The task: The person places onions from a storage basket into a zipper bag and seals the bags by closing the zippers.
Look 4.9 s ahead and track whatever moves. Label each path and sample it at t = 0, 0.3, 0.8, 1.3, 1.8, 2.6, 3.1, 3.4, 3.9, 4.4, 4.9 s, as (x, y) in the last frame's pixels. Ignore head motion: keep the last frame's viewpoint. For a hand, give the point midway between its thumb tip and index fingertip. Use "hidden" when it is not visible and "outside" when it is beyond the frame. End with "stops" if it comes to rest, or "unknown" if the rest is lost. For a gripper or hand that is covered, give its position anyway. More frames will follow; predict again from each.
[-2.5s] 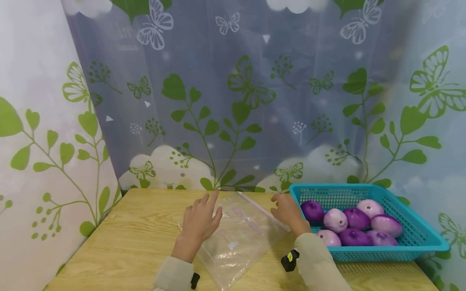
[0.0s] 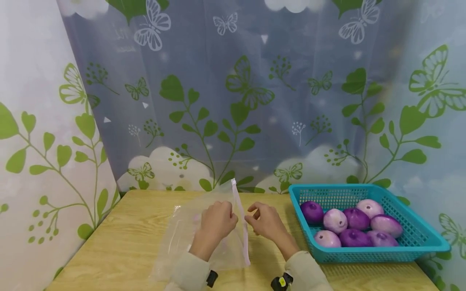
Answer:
clear zipper bag with pink seal: (206, 234) (205, 233) (206, 235) (211, 229) (214, 228) (218, 229) (214, 237) (216, 235) (218, 235) (219, 239) (220, 242)
left hand: (230, 214) (232, 218) (234, 227) (235, 219) (232, 213) (224, 216) (231, 219) (224, 214) (223, 215) (232, 217) (235, 221)
right hand: (246, 211) (245, 217) (245, 223) (246, 233) (250, 238) (261, 230) (251, 221) (257, 223) (256, 221) (251, 221) (250, 221)

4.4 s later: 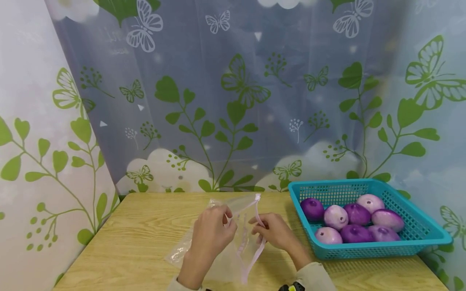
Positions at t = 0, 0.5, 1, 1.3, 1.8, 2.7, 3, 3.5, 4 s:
right hand: (251, 221) (250, 221) (255, 217) (255, 218) (254, 221) (254, 220) (254, 221) (257, 223) (261, 225)

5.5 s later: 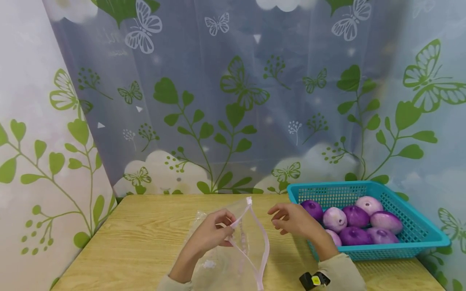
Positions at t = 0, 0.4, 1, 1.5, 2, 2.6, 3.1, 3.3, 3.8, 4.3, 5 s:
dark purple onion: (312, 210) (312, 210) (312, 210) (312, 210) (312, 210) (312, 210) (308, 212) (307, 212) (308, 210) (308, 207) (304, 202)
right hand: (268, 216) (283, 201) (303, 196) (310, 199) (303, 202) (299, 203) (297, 205) (297, 205) (299, 205) (303, 199) (301, 194)

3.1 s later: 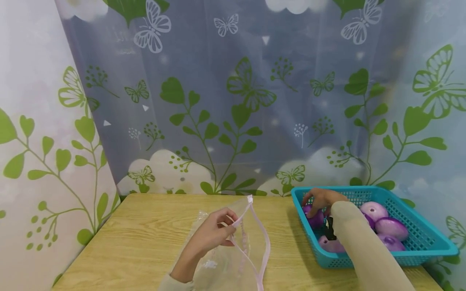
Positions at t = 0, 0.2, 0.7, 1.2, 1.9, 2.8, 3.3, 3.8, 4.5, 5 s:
clear zipper bag with pink seal: (224, 250) (223, 250) (223, 250) (223, 250) (223, 250) (225, 247) (226, 244) (223, 240) stops
dark purple onion: (315, 216) (314, 216) (315, 214) (316, 211) (313, 206) (284, 205) (259, 217) (256, 217) (232, 225) (222, 225)
left hand: (238, 220) (238, 220) (238, 220) (238, 220) (237, 220) (236, 216) (232, 213) (227, 208) (223, 205) (221, 203)
right hand: (301, 208) (301, 208) (303, 208) (307, 202) (306, 197) (278, 197) (254, 208) (252, 210) (249, 206) (253, 205)

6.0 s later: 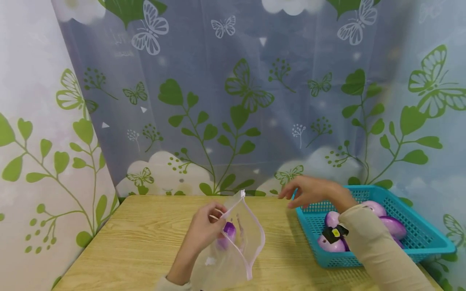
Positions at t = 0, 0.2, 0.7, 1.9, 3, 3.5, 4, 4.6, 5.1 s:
pale pink-white onion: (333, 219) (333, 219) (333, 219) (333, 219) (328, 223) (326, 220) (318, 208) (310, 201) (295, 201)
right hand: (280, 200) (287, 202) (307, 205) (330, 212) (319, 212) (316, 212) (311, 200) (303, 193) (288, 193)

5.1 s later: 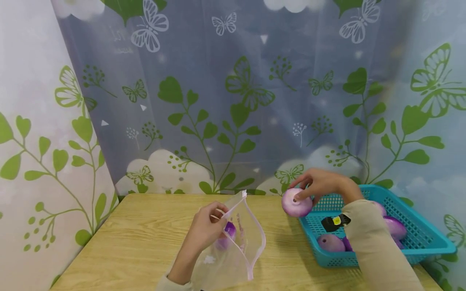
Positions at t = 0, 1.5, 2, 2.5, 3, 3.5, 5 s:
clear zipper bag with pink seal: (224, 246) (225, 248) (225, 247) (225, 247) (226, 246) (226, 245) (206, 235)
dark purple onion: (225, 234) (226, 235) (227, 235) (227, 235) (226, 233) (226, 233) (204, 220)
pale pink-white onion: (297, 202) (264, 223) (258, 227) (254, 230) (251, 234) (248, 238) (212, 236)
left hand: (229, 213) (230, 214) (231, 214) (230, 213) (228, 212) (226, 211) (200, 197)
right hand: (288, 192) (257, 214) (251, 218) (247, 220) (243, 223) (244, 226) (280, 205)

